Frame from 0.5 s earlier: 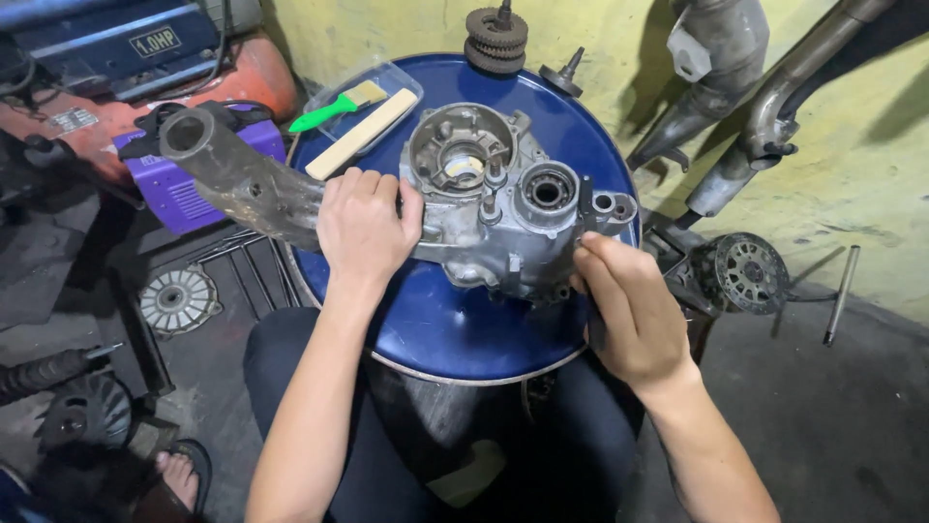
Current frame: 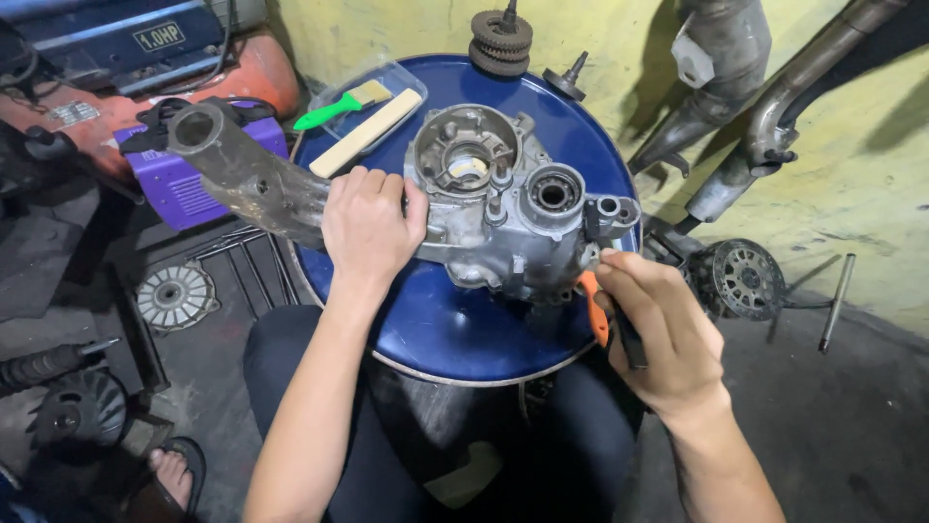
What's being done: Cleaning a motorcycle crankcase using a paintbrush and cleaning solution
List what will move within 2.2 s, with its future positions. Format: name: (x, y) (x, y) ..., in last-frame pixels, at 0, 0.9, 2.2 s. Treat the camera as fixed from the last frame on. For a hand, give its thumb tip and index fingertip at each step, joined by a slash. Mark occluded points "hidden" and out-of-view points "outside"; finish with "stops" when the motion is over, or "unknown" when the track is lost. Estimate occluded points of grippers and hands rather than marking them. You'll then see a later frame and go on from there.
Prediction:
black cleaning brush: (607, 276) (607, 245) (621, 261)
right hand: (599, 281)/(593, 263) (593, 244)/(588, 220) (621, 277)/(615, 256)

